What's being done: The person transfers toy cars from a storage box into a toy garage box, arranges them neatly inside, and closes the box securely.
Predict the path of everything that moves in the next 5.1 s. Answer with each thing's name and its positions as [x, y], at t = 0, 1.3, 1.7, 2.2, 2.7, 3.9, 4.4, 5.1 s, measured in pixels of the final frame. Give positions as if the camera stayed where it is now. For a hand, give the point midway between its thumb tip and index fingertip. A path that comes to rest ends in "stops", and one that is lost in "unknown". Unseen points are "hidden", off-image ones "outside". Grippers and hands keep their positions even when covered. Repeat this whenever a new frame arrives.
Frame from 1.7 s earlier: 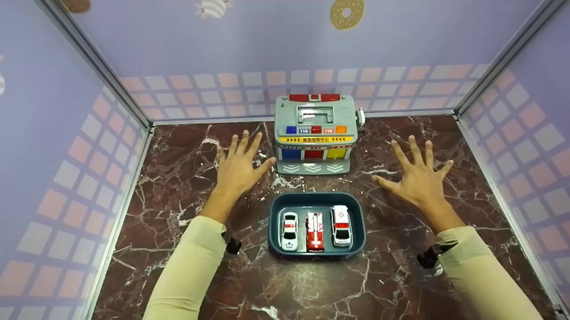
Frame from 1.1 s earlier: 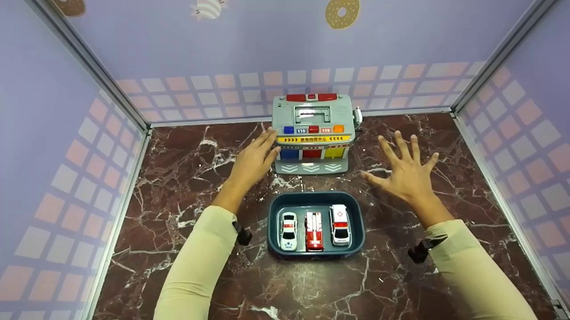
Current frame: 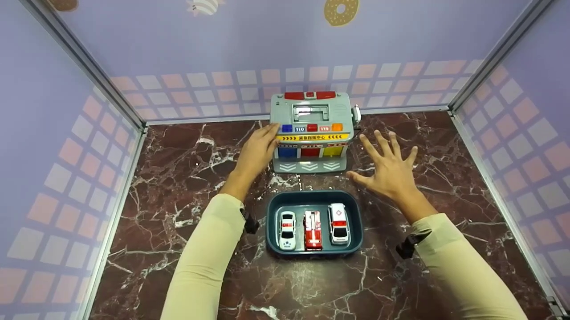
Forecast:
right hand: [352, 151] [341, 139] [338, 137] [339, 136] [346, 137] [345, 135] [344, 138] [339, 153]

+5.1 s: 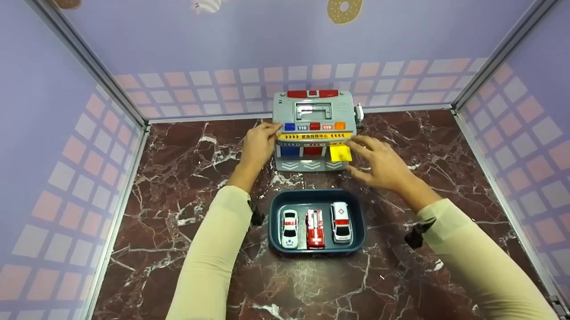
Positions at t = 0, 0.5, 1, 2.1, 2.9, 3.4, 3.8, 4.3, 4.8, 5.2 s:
white toy ambulance: [340, 222] [340, 222] [340, 222] [340, 222] [339, 222] [343, 216] [348, 206] [354, 197] [364, 187] [369, 182]
right hand: [342, 151] [339, 179] [331, 204] [329, 224] [329, 222] [331, 214] [334, 206] [340, 197] [351, 186] [358, 181]

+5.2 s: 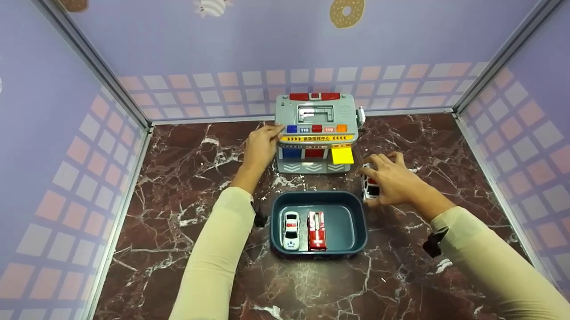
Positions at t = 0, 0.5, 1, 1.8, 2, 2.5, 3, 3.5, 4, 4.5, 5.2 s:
white toy ambulance: [370, 184] [368, 183] [356, 183] [346, 179] [344, 179] [341, 175] [339, 175] [339, 174] [337, 171] stops
right hand: [359, 183] [358, 182] [347, 181] [339, 176] [337, 176] [337, 170] [335, 174] [335, 174] [337, 172] stops

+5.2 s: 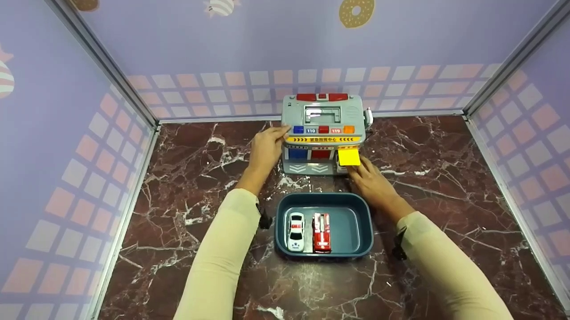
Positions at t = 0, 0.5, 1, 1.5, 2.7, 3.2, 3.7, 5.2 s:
right hand: [345, 170] [343, 172] [344, 172] [344, 172] [344, 170] [347, 173] [358, 172] [350, 150]

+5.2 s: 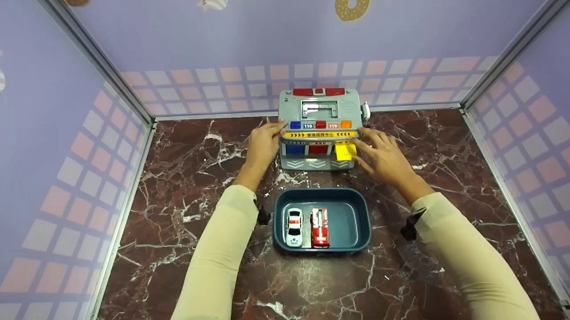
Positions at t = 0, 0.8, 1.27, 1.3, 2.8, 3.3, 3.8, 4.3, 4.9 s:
right hand: [347, 145] [341, 143] [338, 142] [337, 142] [337, 136] [337, 135] [337, 133] [336, 136] [336, 142]

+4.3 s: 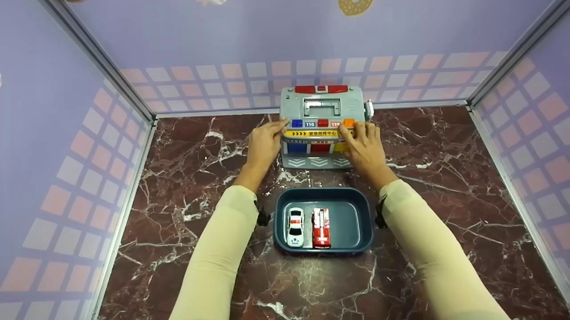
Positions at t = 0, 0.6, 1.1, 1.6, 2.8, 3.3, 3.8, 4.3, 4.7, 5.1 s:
right hand: [339, 135] [338, 141] [335, 136] [321, 137] [323, 137] [323, 139] [317, 146] [316, 168] [314, 187] [314, 205]

